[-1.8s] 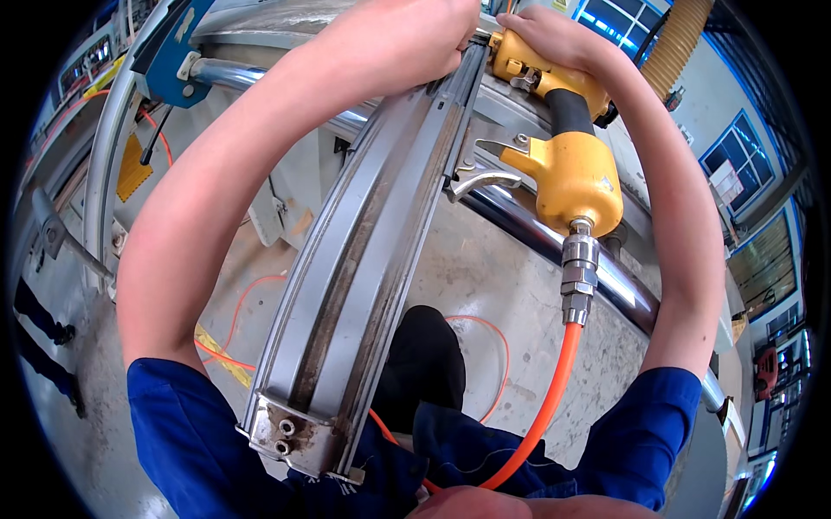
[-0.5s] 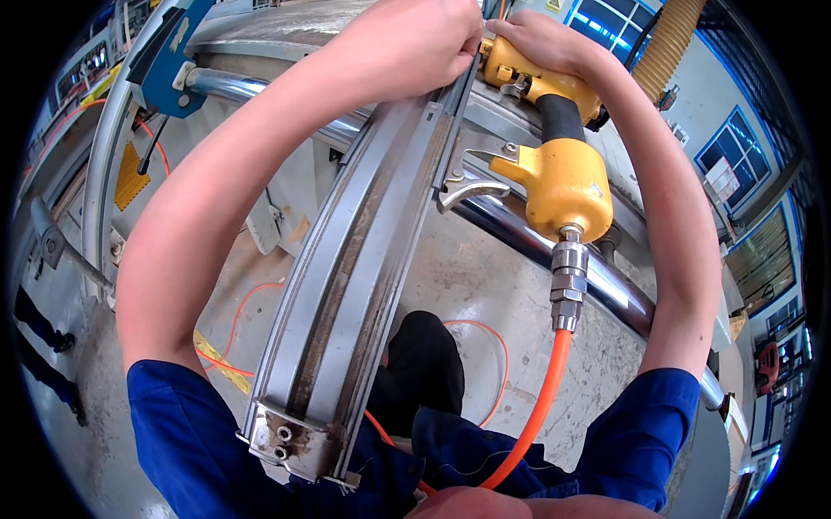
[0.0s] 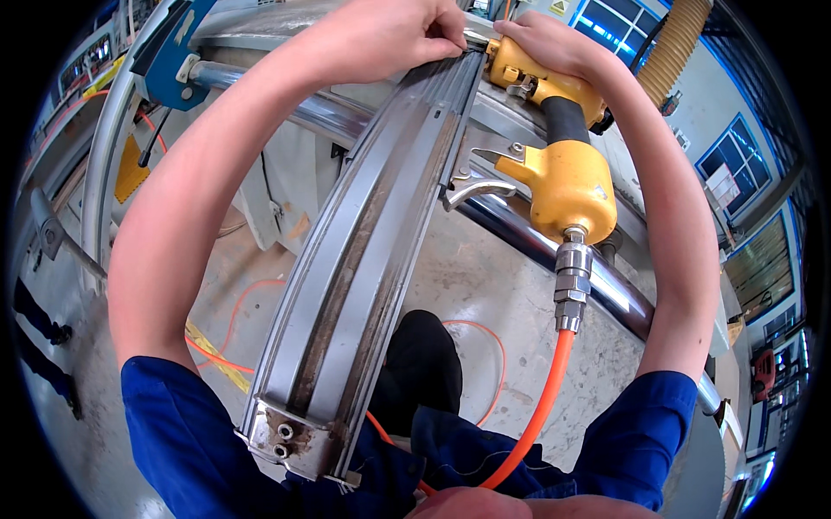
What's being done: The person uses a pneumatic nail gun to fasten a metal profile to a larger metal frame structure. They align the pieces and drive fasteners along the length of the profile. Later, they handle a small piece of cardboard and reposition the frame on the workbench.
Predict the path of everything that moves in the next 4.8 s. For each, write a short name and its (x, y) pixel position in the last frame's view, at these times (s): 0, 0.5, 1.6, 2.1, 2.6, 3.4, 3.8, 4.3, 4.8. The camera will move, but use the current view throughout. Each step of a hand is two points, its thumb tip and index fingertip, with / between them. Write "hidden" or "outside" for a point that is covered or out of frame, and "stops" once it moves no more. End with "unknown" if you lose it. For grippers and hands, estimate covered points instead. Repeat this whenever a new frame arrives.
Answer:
small thin metal strip: (467, 48) (439, 45) (444, 48) hidden hidden hidden hidden hidden hidden
left hand: (448, 44)/(449, 40) (413, 45)/(424, 37) (414, 54)/(425, 42) (423, 48)/(427, 42) (436, 38)/(419, 42) (451, 46)/(435, 49) (447, 50)/(434, 52) (454, 58)/(444, 56) (429, 54)/(441, 46)
right hand: (493, 24)/(518, 45) (496, 25)/(518, 47) (494, 31)/(522, 39) (508, 54)/(532, 62) (507, 54)/(528, 62) (510, 56)/(534, 64) (509, 54)/(529, 61) (509, 53)/(535, 58) (510, 49)/(528, 57)

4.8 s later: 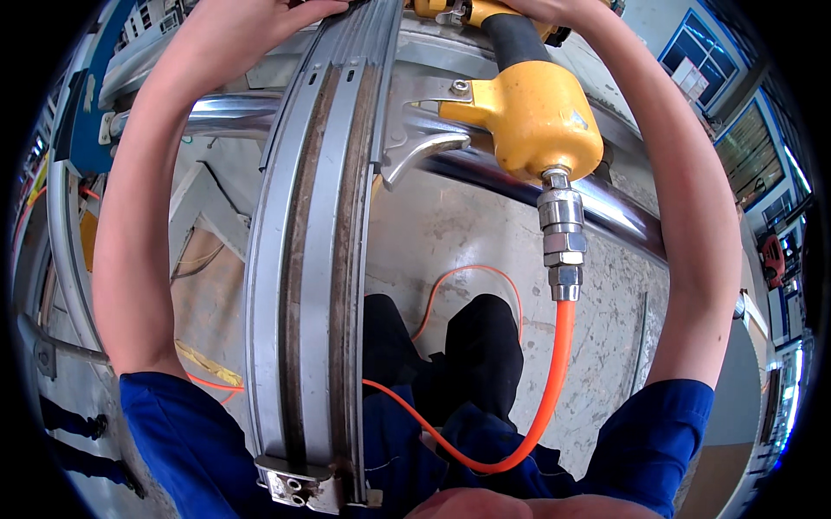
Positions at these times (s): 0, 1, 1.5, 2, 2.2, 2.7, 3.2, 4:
yellow pneumatic nail gun with metal magazine: (491, 104) (489, 110) (485, 109) (500, 97) (502, 93) (507, 97) (501, 97) (500, 88)
left hand: (336, 8)/outside (304, 3)/outside (304, 2)/outside outside outside outside outside outside

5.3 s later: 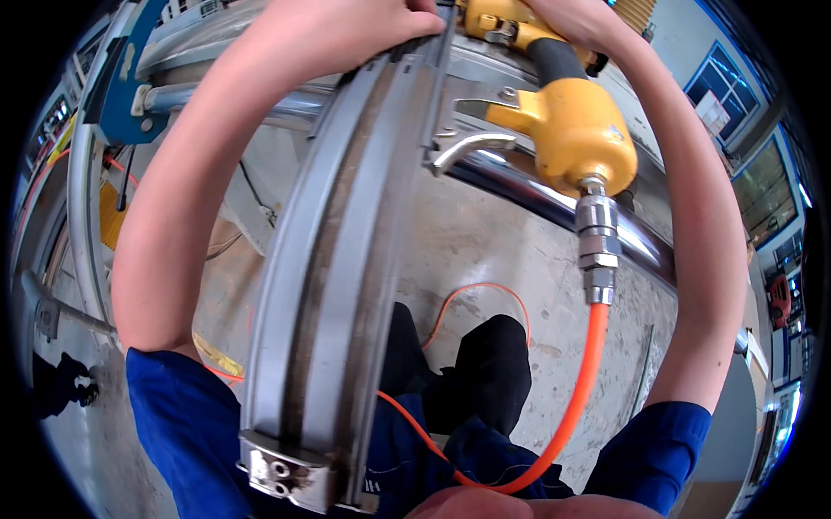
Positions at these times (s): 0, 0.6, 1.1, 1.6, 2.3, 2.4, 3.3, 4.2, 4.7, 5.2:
yellow pneumatic nail gun with metal magazine: (531, 112) (530, 134) (544, 137) (529, 122) (508, 101) (508, 101) (545, 136) (543, 135) (512, 135) (517, 139)
small thin metal strip: hidden outside hidden hidden hidden hidden hidden hidden (337, 15) outside
left hand: (442, 17)/(426, 17) outside (456, 82)/(447, 87) outside/(528, 505) (566, 481)/(564, 484) (567, 500)/(559, 507) outside unknown

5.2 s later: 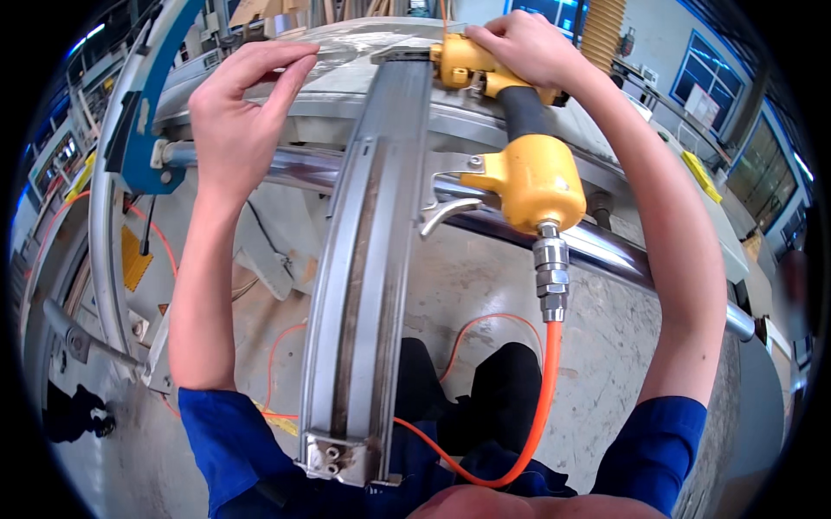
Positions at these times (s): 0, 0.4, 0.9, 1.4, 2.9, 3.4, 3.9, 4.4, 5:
yellow pneumatic nail gun with metal magazine: (497, 174) (499, 173) (504, 175) (528, 174) (471, 170) (474, 174) stops
small thin metal strip: (332, 51) (391, 80) (400, 78) hidden hidden (401, 73) (398, 80) (401, 85) hidden
left hand: (304, 61)/(311, 45) (366, 87)/(376, 69) (386, 84)/(378, 77) (390, 92)/(383, 84) (385, 87)/(385, 76) (384, 80)/(385, 66) (379, 89)/(383, 76) (390, 91)/(385, 78) (387, 85)/(387, 71)
right hand: (468, 34)/(486, 33) (466, 28)/(486, 47) (468, 23)/(497, 54) (476, 31)/(495, 40) (459, 27)/(481, 47) (460, 28)/(476, 47) stops

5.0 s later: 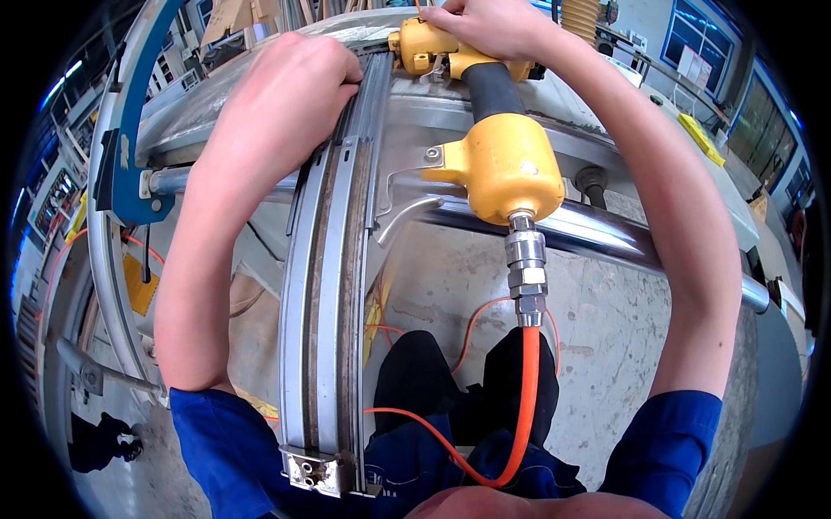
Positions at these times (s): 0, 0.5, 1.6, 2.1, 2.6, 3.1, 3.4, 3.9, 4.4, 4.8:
yellow pneumatic nail gun with metal magazine: (461, 162) (466, 163) (488, 144) (495, 141) (497, 145) (491, 153) (489, 153) (487, 154) (512, 151) (511, 151)
small thin metal strip: hidden hidden hidden hidden (359, 68) (363, 68) hidden hidden hidden (280, 65)
left hand: (348, 83)/(347, 68) (328, 89)/(333, 78) (254, 81)/(257, 77) (262, 79)/(266, 72) (343, 76)/(335, 74) (349, 78)/(338, 83) (348, 74)/(336, 81) (356, 75)/(347, 81) (362, 77)/(362, 75) (260, 73)/(265, 76)
right hand: (425, 12)/(439, 25) (422, 12)/(440, 25) (410, 15)/(443, 30) (420, 8)/(451, 25) (426, 8)/(459, 24) (425, 5)/(462, 27) (425, 5)/(459, 28) (427, 6)/(456, 24) (441, 10)/(466, 17) (439, 10)/(462, 17)

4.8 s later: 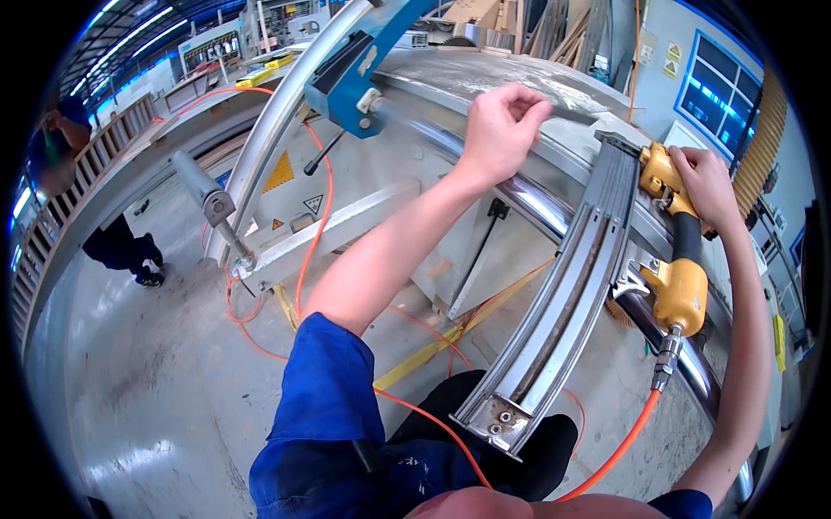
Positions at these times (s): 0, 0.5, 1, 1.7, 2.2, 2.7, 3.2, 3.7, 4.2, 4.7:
yellow pneumatic nail gun with metal magazine: (660, 279) (645, 268) (629, 269) (632, 273) (646, 268) (640, 270) (637, 271) (633, 268) (646, 278) (648, 278)
small thin metal strip: (564, 112) (543, 119) (566, 129) (602, 147) (621, 166) (621, 166) (621, 166) (622, 167) hidden hidden
left hand: (549, 106)/(546, 109) (526, 103)/(520, 108) (522, 107)/(510, 108) (585, 145)/(588, 133) (611, 164)/(601, 157) (623, 167)/(610, 170) (605, 163)/(596, 159) (610, 167)/(603, 160) (610, 168)/(596, 165) (618, 167)/(603, 167)
right hand: (673, 147)/(680, 157) (649, 168)/(678, 167) (640, 176)/(653, 176) (644, 164)/(646, 161) (647, 168)/(651, 170) (648, 170)/(649, 171) (648, 170)/(649, 166) (642, 166)/(644, 163) stops

